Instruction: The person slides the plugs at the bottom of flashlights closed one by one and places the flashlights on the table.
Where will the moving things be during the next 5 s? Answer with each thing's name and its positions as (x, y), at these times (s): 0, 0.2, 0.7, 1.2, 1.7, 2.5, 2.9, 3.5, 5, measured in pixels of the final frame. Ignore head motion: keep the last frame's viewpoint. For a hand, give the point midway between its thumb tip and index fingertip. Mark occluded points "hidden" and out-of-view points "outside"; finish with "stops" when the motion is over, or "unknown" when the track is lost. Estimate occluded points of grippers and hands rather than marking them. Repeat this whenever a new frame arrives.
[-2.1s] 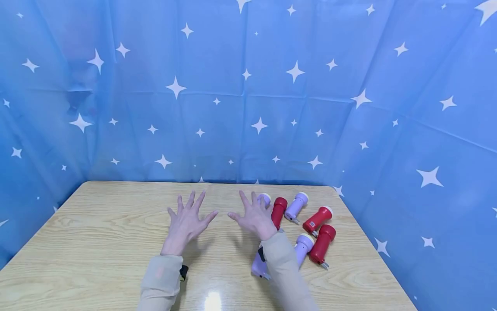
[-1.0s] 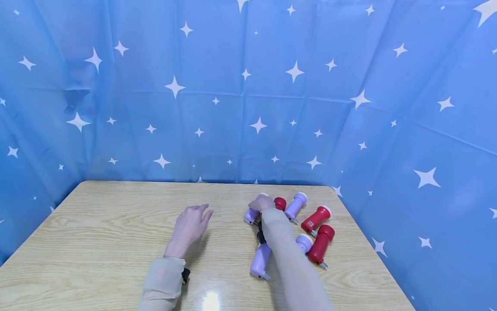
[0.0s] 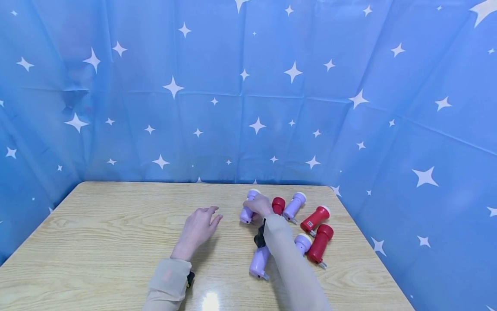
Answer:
purple flashlight: (250, 206) (248, 206) (244, 205) (241, 206) (240, 206) (239, 209) stops
left hand: (226, 212) (230, 213) (238, 216) (241, 218) (242, 221) (239, 226) (239, 226) (238, 227) (234, 222)
right hand: (254, 206) (253, 205) (248, 204) (245, 205) (244, 208) (243, 210) stops

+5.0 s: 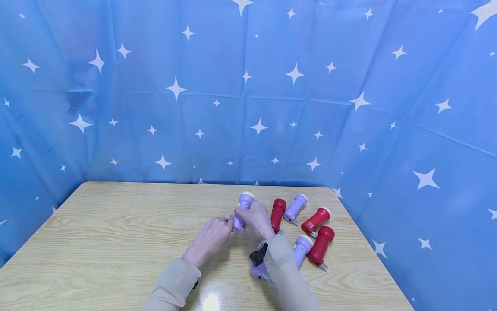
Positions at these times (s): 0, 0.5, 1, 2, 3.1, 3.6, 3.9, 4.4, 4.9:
purple flashlight: (242, 213) (243, 213) (239, 213) (180, 232) (166, 237) stops
left hand: (235, 222) (236, 224) (236, 227) (161, 210) (169, 225) (172, 230) stops
right hand: (246, 212) (246, 213) (242, 212) (182, 231) (182, 239) (228, 220) (257, 221) (273, 237) (271, 245)

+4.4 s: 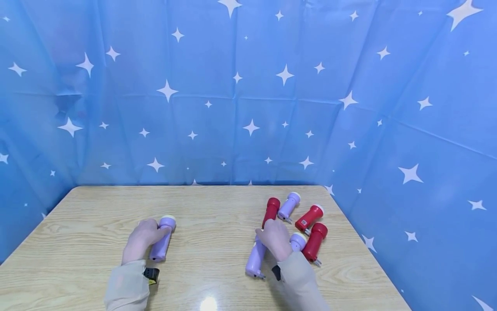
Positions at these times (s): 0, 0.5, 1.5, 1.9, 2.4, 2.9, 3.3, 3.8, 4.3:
purple flashlight: (257, 254) (256, 253) (252, 244) (248, 237) (245, 232) (245, 231) stops
left hand: (168, 234) (169, 233) (168, 228) (179, 224) (205, 224) (235, 238) (244, 245) stops
right hand: (267, 235) (265, 243) (258, 235) (255, 228) (252, 225) (251, 223) stops

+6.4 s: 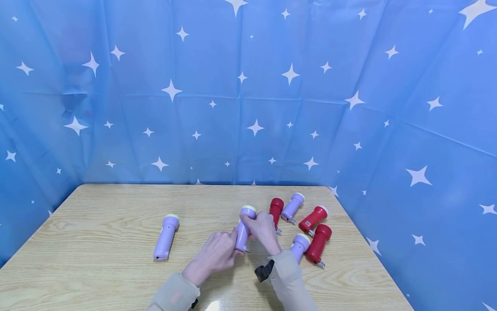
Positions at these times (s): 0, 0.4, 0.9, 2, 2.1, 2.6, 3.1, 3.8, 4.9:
purple flashlight: (245, 228) (245, 228) (245, 228) (244, 229) (244, 229) (243, 229) (242, 232) (242, 234) (216, 234)
left hand: (244, 241) (244, 241) (242, 240) (236, 241) (236, 241) (235, 241) (241, 242) (204, 228) (177, 225)
right hand: (251, 221) (251, 222) (251, 221) (250, 221) (250, 221) (249, 222) (249, 224) (249, 225) (221, 225)

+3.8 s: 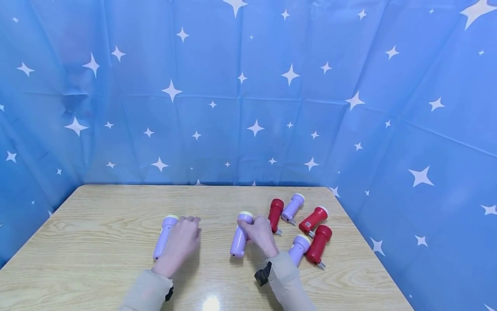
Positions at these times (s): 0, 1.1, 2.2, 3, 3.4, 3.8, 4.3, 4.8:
purple flashlight: (241, 234) (216, 235) (182, 239) stops
left hand: (204, 228) (177, 225) (176, 224) (178, 225) (182, 227) stops
right hand: (248, 225) (221, 226) (187, 230) (190, 232) (205, 225) (249, 207) (278, 208) (276, 214)

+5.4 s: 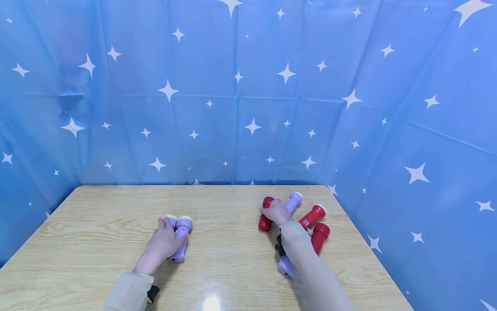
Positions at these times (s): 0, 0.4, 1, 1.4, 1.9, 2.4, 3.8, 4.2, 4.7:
red flashlight: (266, 213) (261, 213) (255, 213) (250, 214) (244, 218) (240, 219) stops
left hand: (180, 226) (181, 226) (199, 224) (222, 226) (243, 232) (246, 234) (240, 236) stops
right hand: (272, 211) (269, 209) (263, 209) (258, 209) (251, 213) (248, 213) stops

